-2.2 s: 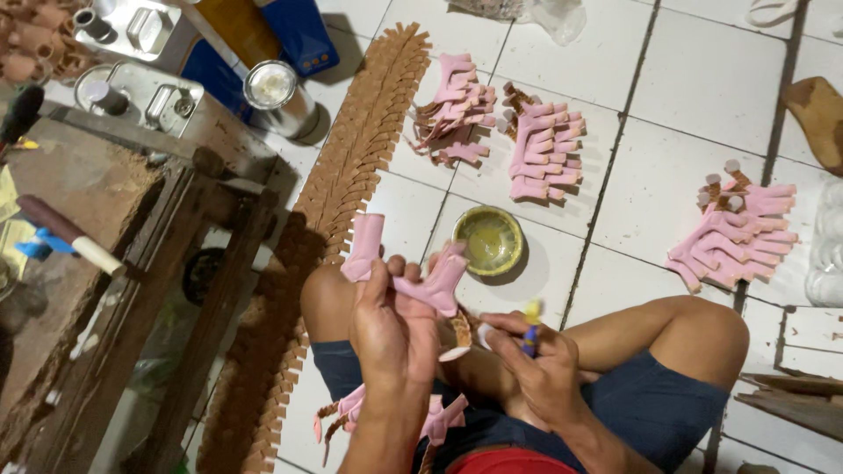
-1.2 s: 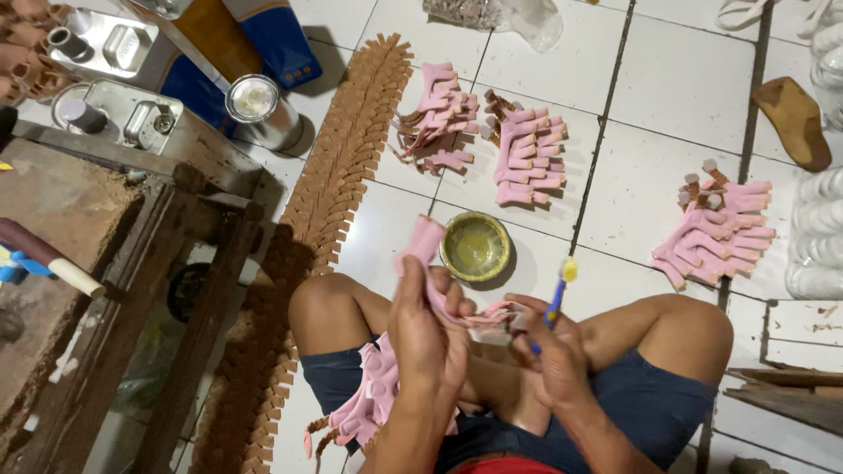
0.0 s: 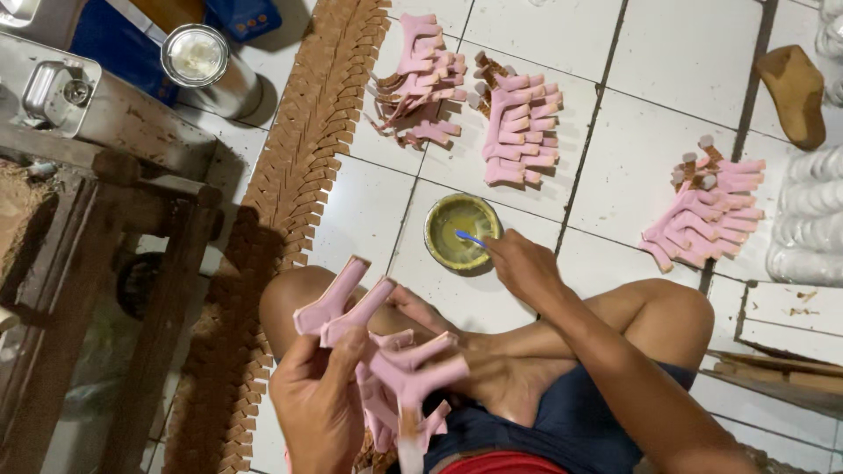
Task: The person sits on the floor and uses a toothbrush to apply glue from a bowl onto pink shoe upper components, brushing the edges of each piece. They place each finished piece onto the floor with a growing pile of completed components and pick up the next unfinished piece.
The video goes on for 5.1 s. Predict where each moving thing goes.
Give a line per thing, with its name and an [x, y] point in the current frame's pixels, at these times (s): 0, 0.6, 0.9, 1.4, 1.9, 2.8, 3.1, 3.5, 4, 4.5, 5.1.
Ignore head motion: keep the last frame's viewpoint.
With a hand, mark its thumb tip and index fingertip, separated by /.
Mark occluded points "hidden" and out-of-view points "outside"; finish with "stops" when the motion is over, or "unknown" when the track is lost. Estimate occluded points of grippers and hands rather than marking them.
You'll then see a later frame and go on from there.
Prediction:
blue toothbrush: [479, 242] [591, 217] [602, 262] [551, 291] [541, 278] [544, 313] [542, 316] [545, 346] [506, 236] [513, 236] [552, 311]
pink shoe uppers with braided straps: [375, 349] [372, 349] [447, 359] [458, 366] [463, 377] [466, 360] [468, 360] [453, 327] [355, 329] [337, 323] [418, 303]
left hand: [352, 327]/[356, 285] [355, 311]/[360, 274] [449, 314]/[455, 277] [459, 319]/[468, 297] [469, 328]/[482, 294] [462, 313]/[459, 269] [465, 310]/[464, 265] [441, 286]/[434, 243] [396, 345]/[402, 329] [378, 339]/[385, 319] [478, 350]/[481, 303]
right hand: [488, 253]/[480, 241] [595, 231]/[596, 222] [634, 294]/[626, 283] [572, 313]/[562, 283] [562, 302]/[552, 271] [563, 329]/[551, 303] [566, 334]/[553, 307] [524, 360]/[530, 315] [516, 253]/[511, 232] [533, 250]/[529, 239] [573, 330]/[564, 303]

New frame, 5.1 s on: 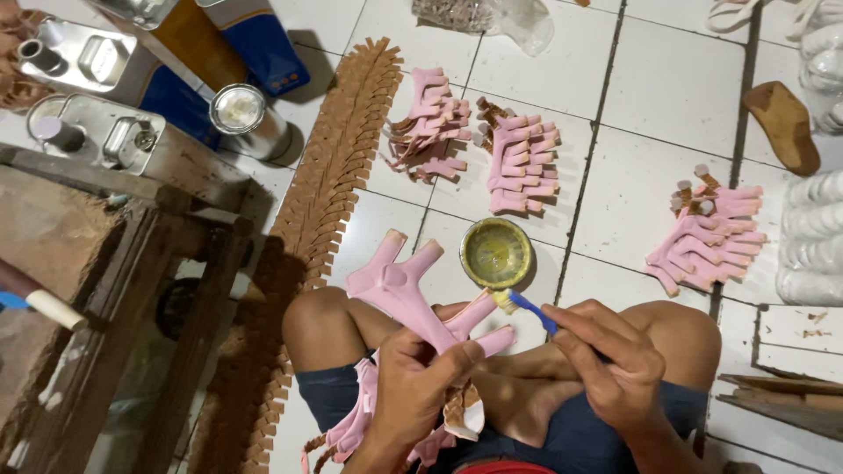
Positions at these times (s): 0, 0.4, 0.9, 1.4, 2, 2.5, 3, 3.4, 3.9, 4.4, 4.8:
blue toothbrush: [541, 316] [537, 318] [650, 267] [547, 311] [559, 292] [724, 286] [713, 285] [704, 287] [701, 288] [700, 287] [705, 279]
pink shoe uppers with braided straps: [421, 309] [426, 312] [413, 307] [408, 302] [421, 302] [518, 260] [625, 174] [642, 162] [640, 157] [640, 158] [630, 162]
left hand: [475, 350]/[478, 311] [474, 350]/[486, 311] [461, 335]/[461, 295] [476, 315]/[469, 279] [486, 320]/[483, 283] [551, 291]/[545, 291] [641, 187]/[633, 182] [658, 159]/[654, 150] [650, 159]/[633, 158] [658, 151]/[634, 156] [601, 159]/[582, 140]
right hand: [562, 333]/[551, 308] [563, 333]/[550, 307] [644, 289]/[631, 276] [567, 331]/[557, 303] [580, 318]/[570, 294] [727, 308]/[729, 295] [714, 306]/[718, 297] [708, 306]/[709, 299] stops

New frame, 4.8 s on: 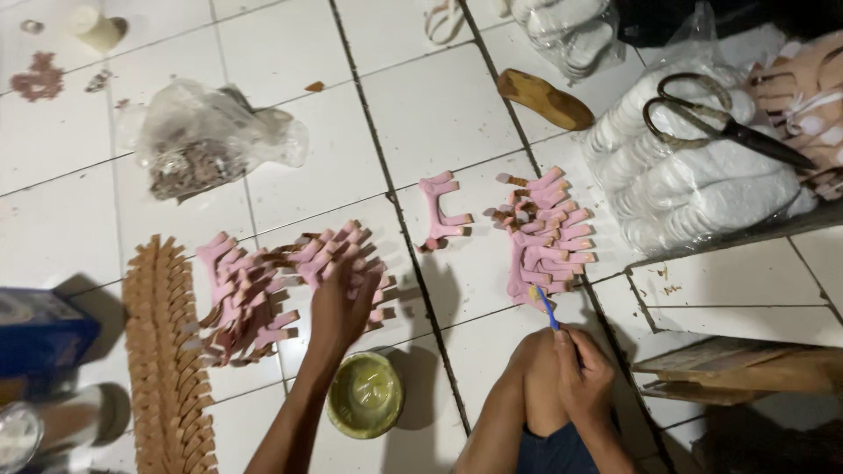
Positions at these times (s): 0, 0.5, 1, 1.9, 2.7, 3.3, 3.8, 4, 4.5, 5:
blue toothbrush: [549, 311] [495, 335] outside outside outside outside [355, 403] [378, 398] outside outside
left hand: [375, 276]/[355, 257] outside outside outside outside outside outside outside outside outside
right hand: [562, 337]/[559, 330] [511, 364]/[509, 345] outside outside outside outside [374, 409]/[366, 396] [407, 412]/[399, 395] outside outside

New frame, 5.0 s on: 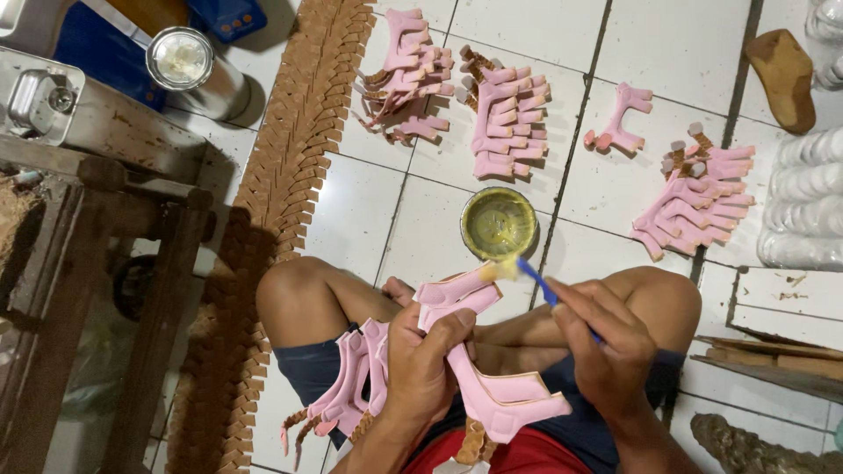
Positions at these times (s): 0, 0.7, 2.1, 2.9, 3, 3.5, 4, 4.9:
blue toothbrush: [545, 288] [584, 255] [591, 293] [537, 277] [536, 285] [521, 307] [523, 312] [547, 302]
pink shoe uppers with braided straps: [472, 358] [456, 341] [461, 319] [445, 287] [425, 280] [409, 269] [402, 270] [404, 274]
left hand: [468, 315]/[477, 289] [450, 306]/[446, 264] [452, 274]/[427, 233] [488, 319]/[495, 305] [471, 304]/[479, 296] [454, 279]/[461, 245] [449, 276]/[453, 247] [434, 264]/[445, 241]
right hand: [557, 304]/[547, 277] [595, 286]/[588, 258] [572, 311]/[568, 282] [518, 302]/[517, 295] [521, 313]/[517, 293] [500, 325]/[494, 319] [502, 341]/[497, 336] [498, 336]/[547, 262]

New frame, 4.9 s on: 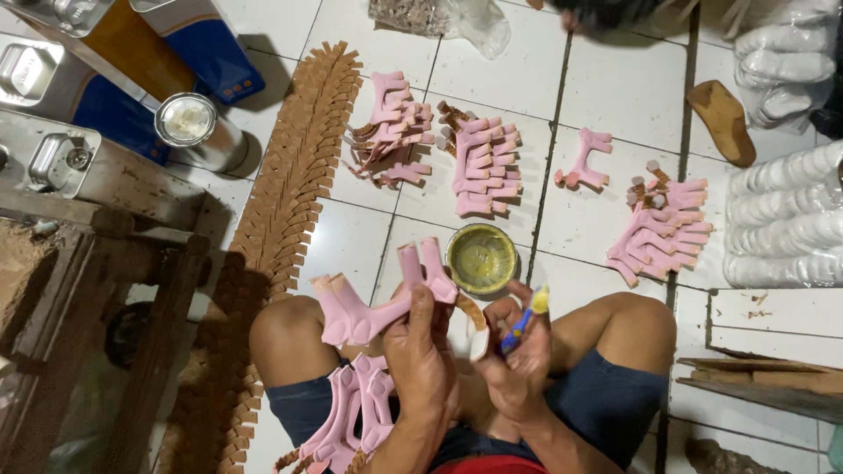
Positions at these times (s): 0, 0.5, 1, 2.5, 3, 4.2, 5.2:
blue toothbrush: [522, 324] [593, 304] [562, 312] [497, 265] [655, 262] [531, 323] [531, 288]
pink shoe uppers with braided straps: [390, 303] [428, 286] [428, 302] [365, 316] [406, 303] [406, 306] [395, 303]
left hand: [417, 293]/[427, 272] [433, 284]/[456, 270] [459, 319]/[463, 306] [395, 333]/[390, 304] [445, 326]/[446, 296] [463, 332]/[463, 298] [441, 330]/[433, 292]
right hand: [479, 357]/[519, 288] [522, 305]/[556, 256] [571, 319]/[543, 292] [508, 274]/[505, 268] [674, 297]/[665, 287] [550, 342]/[537, 316] [542, 300]/[535, 282]

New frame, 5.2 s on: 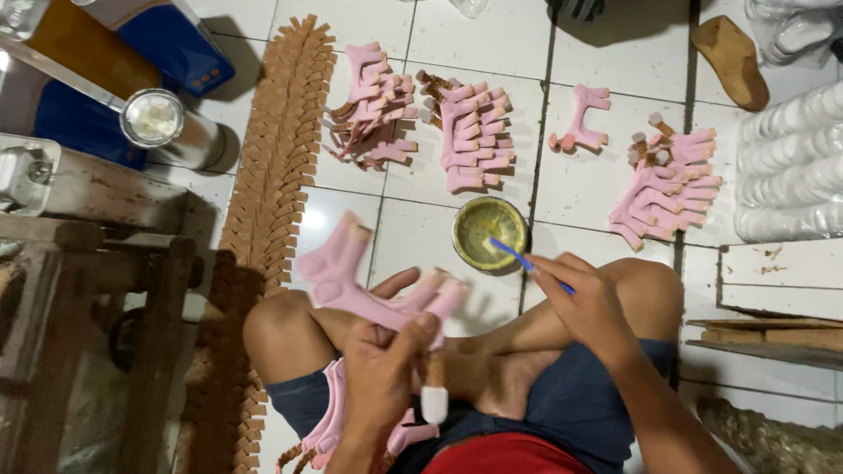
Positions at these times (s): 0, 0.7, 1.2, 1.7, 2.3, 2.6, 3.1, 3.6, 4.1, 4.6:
blue toothbrush: [524, 262] [596, 236] [533, 296] [616, 241] [662, 240] [666, 239] [659, 238] [647, 241] [649, 224] [567, 204]
pink shoe uppers with braided straps: [375, 292] [352, 294] [398, 289] [413, 284] [527, 208] [576, 147] [597, 111] [593, 114] stops
left hand: [425, 317]/[417, 277] [393, 305]/[388, 274] [448, 313]/[441, 276] [455, 308]/[454, 275] [539, 227]/[538, 215] [574, 154]/[571, 158] [610, 79]/[608, 70] [606, 88]/[603, 74] [525, 160]/[513, 133] [361, 343]/[344, 313]
right hand: [536, 274]/[528, 255] [614, 251]/[611, 239] [553, 309]/[538, 286] [632, 275]/[630, 248] [667, 264]/[671, 247] [671, 259]/[674, 247] [667, 257]/[672, 246] [655, 258]/[660, 250] [656, 241]/[659, 229] [563, 209]/[557, 212]

